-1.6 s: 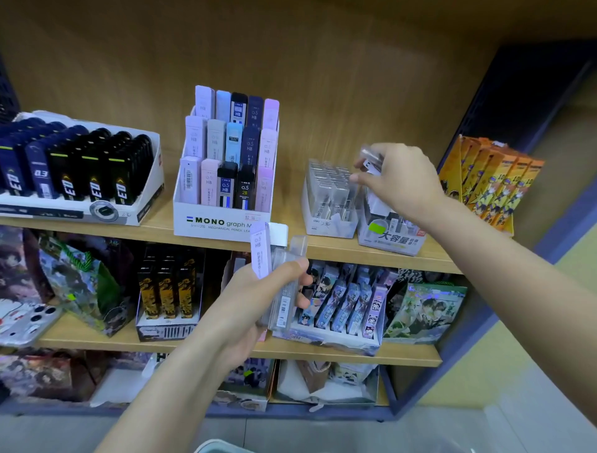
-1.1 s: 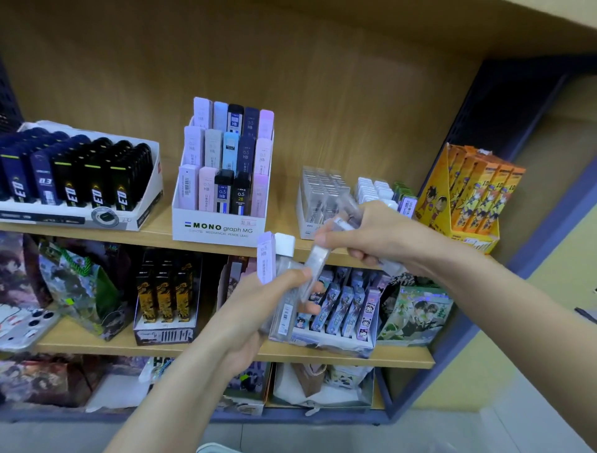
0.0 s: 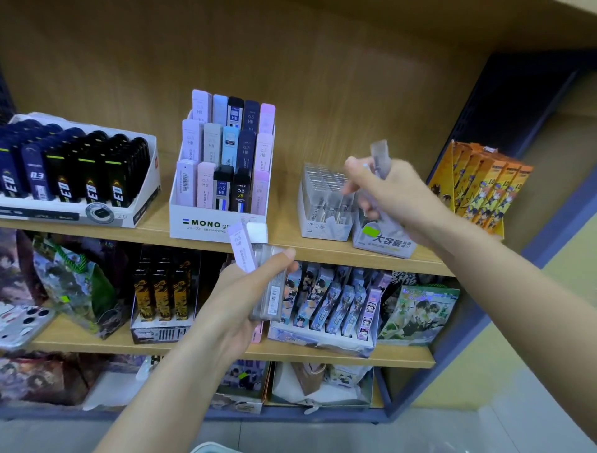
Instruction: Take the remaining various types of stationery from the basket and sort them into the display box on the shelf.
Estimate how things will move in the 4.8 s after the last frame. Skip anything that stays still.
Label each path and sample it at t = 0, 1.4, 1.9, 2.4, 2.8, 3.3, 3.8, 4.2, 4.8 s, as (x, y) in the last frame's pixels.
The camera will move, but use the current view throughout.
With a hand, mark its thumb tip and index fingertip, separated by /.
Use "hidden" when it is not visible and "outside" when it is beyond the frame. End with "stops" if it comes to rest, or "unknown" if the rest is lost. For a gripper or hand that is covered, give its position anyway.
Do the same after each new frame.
lavender pencil lead case: (243, 249) (218, 257) (223, 256) (233, 256) (238, 253) (256, 255) (267, 260) (221, 263) (104, 252)
pale grey pencil lead case: hidden (274, 241) (276, 241) (280, 242) (286, 240) (302, 244) (314, 252) (316, 206) (218, 137)
white-capped lead case: hidden (279, 267) (283, 266) (293, 271) (396, 211) (403, 208) hidden hidden hidden
white-capped lead case: (258, 242) (236, 249) (241, 251) (250, 250) (255, 247) (273, 251) (284, 256) (236, 255) (121, 239)
clear slim lead case: (382, 166) (360, 189) (347, 203) hidden hidden hidden hidden hidden hidden
clear slim lead case: hidden hidden hidden hidden hidden hidden hidden (250, 316) (151, 301)
left hand: (299, 251)/(300, 263) (277, 268)/(272, 264) (278, 265)/(272, 262) (286, 269)/(286, 263) (307, 269)/(299, 272) (321, 268)/(320, 276) (330, 280)/(327, 289) (277, 275)/(271, 286) (170, 244)/(169, 250)
right hand: (343, 162)/(341, 175) (361, 181)/(357, 170) (343, 201)/(340, 186) (289, 236)/(287, 261) (394, 200)/(378, 200) (397, 202)/(398, 188) (357, 203)/(352, 222) (328, 187)/(328, 185) (228, 115)/(225, 123)

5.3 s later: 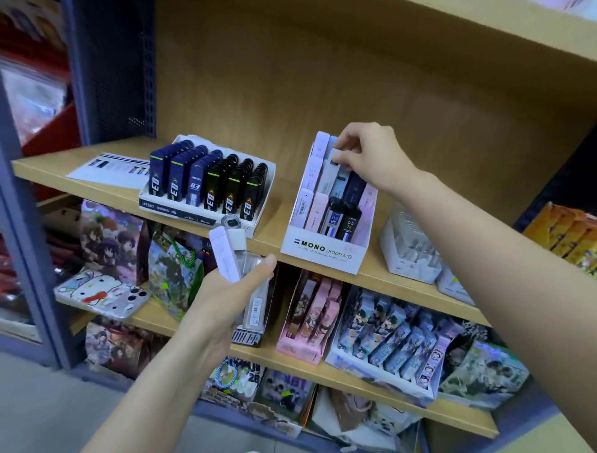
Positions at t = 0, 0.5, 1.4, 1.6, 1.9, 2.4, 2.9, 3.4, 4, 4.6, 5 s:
lavender pencil lead case: (225, 255) (215, 259) (319, 277) (344, 282) (360, 288) (363, 292) (348, 285) (353, 284) (357, 281) (354, 282) (370, 285)
white-capped lead case: (239, 247) (227, 251) (323, 251) (348, 257) (365, 266) (367, 271) (361, 284) (372, 280) (378, 281) (457, 253) (496, 262)
clear slim lead case: (256, 301) (253, 299) (457, 245) (465, 236) (451, 244) hidden hidden hidden hidden hidden hidden
clear slim lead case: hidden hidden hidden hidden (375, 311) (378, 311) (453, 253) (452, 245) hidden hidden hidden
clear slim lead case: hidden hidden hidden hidden hidden hidden hidden hidden hidden (370, 291) (391, 291)
left hand: (277, 252)/(271, 265) (264, 250)/(258, 274) (346, 286)/(341, 287) (375, 288)/(370, 293) (392, 285)/(385, 304) (397, 296)/(388, 303) (373, 290)/(375, 300) (379, 287)/(381, 289) (387, 283)/(388, 292) (376, 286)/(374, 296) (396, 288)/(394, 290)
right hand: (332, 156)/(333, 154) (319, 190)/(317, 204) (452, 237)/(469, 219) (470, 219)/(484, 212) (451, 230)/(463, 221) (422, 251)/(420, 257) (472, 233)/(473, 235) (450, 231)/(452, 229) (446, 244)/(443, 229) (470, 237)/(467, 236) (501, 248)/(500, 248)

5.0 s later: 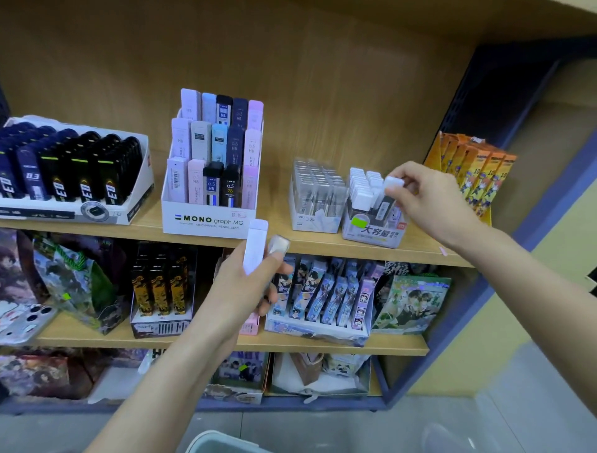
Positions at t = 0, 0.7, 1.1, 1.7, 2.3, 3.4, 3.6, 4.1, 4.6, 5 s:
lavender pencil lead case: (255, 248) (285, 255) (282, 240) (276, 238) (278, 236) (279, 233) (285, 219) (245, 227) (246, 106) (195, 160)
white-capped lead case: (386, 199) (381, 211) (381, 211) (381, 211) (381, 211) (381, 211) (381, 211) (381, 211) hidden hidden
clear slim lead case: (277, 249) (317, 257) (364, 172) (339, 153) (336, 147) hidden hidden hidden hidden hidden
left hand: (280, 245)/(282, 247) (310, 263)/(315, 256) (295, 235)/(288, 259) (277, 233)/(274, 255) (280, 230)/(279, 253) (276, 232)/(280, 244) (284, 221)/(295, 222) (242, 225)/(251, 223) (194, 165)/(195, 147) (180, 177)/(176, 142)
right hand: (387, 184)/(387, 184) (327, 238)/(327, 250) (384, 159)/(381, 159) (348, 135)/(342, 137) (344, 127)/(339, 129) (349, 152)/(327, 141) (318, 146)/(308, 159) (260, 221)/(254, 211) (265, 88)/(258, 83) (198, 133)/(192, 130)

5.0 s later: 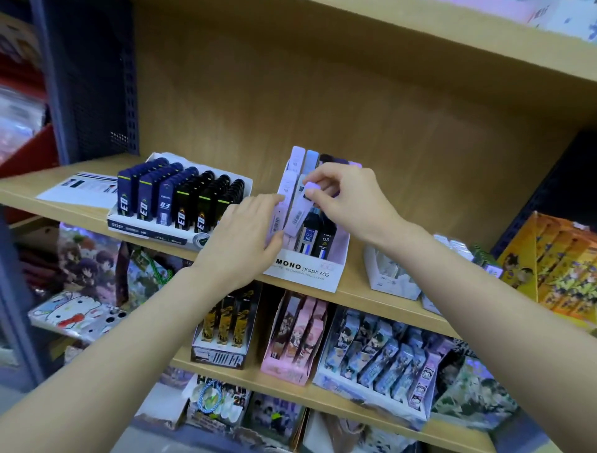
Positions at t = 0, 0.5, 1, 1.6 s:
lavender pencil lead case: (299, 211) (291, 231) (294, 231) (296, 229)
left hand: (283, 225)/(284, 193) (277, 226)/(283, 204) (291, 227)/(299, 209) (475, 298)/(492, 259)
right hand: (308, 188)/(302, 185) (293, 215)/(292, 206) (369, 224)/(366, 212) (488, 277)/(483, 249)

